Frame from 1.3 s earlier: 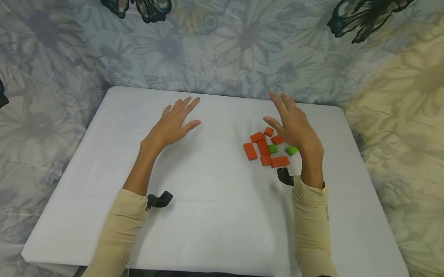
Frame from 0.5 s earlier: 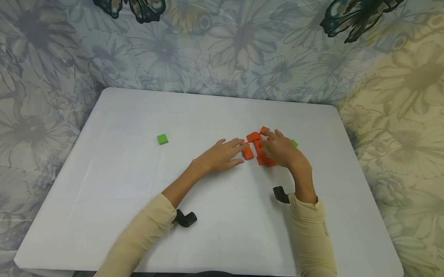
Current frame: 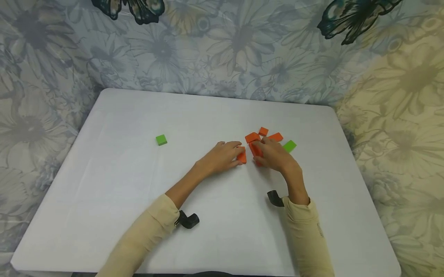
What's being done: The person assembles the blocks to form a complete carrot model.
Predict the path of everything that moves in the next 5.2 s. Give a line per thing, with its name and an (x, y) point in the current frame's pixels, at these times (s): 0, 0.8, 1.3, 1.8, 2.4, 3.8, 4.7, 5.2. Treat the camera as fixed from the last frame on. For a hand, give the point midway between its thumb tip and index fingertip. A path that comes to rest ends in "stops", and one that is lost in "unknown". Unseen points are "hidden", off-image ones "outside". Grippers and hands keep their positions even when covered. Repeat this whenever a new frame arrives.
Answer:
orange rectangular block: (242, 156) (218, 148) (207, 142) (207, 146) (209, 146) (210, 148) stops
orange rectangular block: (255, 149) (240, 146) (225, 146) (224, 144) (218, 146) stops
left hand: (248, 160) (227, 147) (216, 144) (213, 147) (214, 147) (217, 148) (220, 150) (221, 151)
right hand: (260, 152) (245, 148) (230, 147) (226, 146) (221, 149) (219, 149) (222, 146) (270, 144)

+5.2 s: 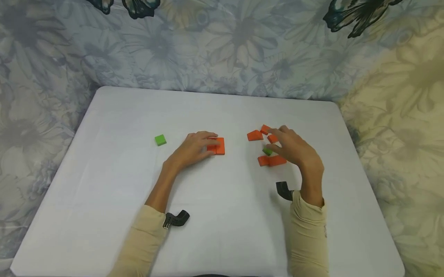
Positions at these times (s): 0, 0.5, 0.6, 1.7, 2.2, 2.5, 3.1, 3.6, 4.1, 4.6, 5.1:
orange rectangular block: (277, 161) (278, 168) (278, 167) (233, 144) (229, 146) stops
small orange square block: (265, 129) (265, 129) (265, 129) (265, 129) (265, 129) (265, 129) (265, 131) (265, 133) (266, 131) (259, 132) (223, 161)
right hand: (272, 143) (282, 171) (282, 172) (238, 146) (230, 148) (229, 148) (249, 130) (268, 133) (270, 131) (260, 135) (230, 163)

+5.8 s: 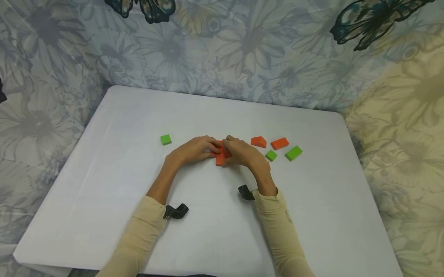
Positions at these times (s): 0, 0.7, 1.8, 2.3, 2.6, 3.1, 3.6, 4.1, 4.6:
small orange square block: hidden hidden (253, 161) (230, 161) stops
orange rectangular block: (280, 143) (280, 143) (280, 143) (280, 143) (280, 143) (280, 143) (278, 144) (279, 146) (259, 152)
right hand: (231, 161) (235, 155) (262, 165) (240, 163) (235, 162) (237, 159) (287, 143) (289, 147) (270, 155)

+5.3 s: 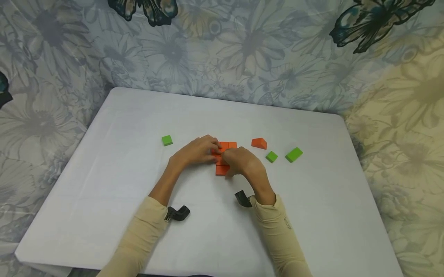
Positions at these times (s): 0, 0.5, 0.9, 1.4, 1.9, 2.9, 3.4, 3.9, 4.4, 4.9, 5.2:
orange triangular block: (259, 143) (259, 143) (255, 143) (256, 146) (257, 148) (226, 177) stops
right hand: (235, 175) (234, 171) (264, 141) (264, 152) (264, 152) (234, 180) (228, 175) (238, 167) (290, 151) (294, 159) (294, 155)

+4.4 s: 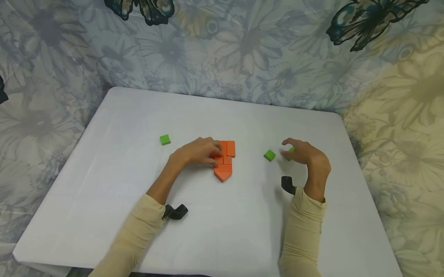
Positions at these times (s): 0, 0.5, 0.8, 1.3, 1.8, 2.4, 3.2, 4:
green rectangular block: (291, 152) (292, 152) (287, 150) (238, 130) (223, 136) stops
small green square block: (270, 155) (270, 155) (270, 155) (270, 155) (270, 155) (270, 155) (267, 143) (234, 133)
right hand: (288, 149) (293, 157) (293, 153) (248, 133) (232, 136) (235, 137) (271, 145) (239, 134)

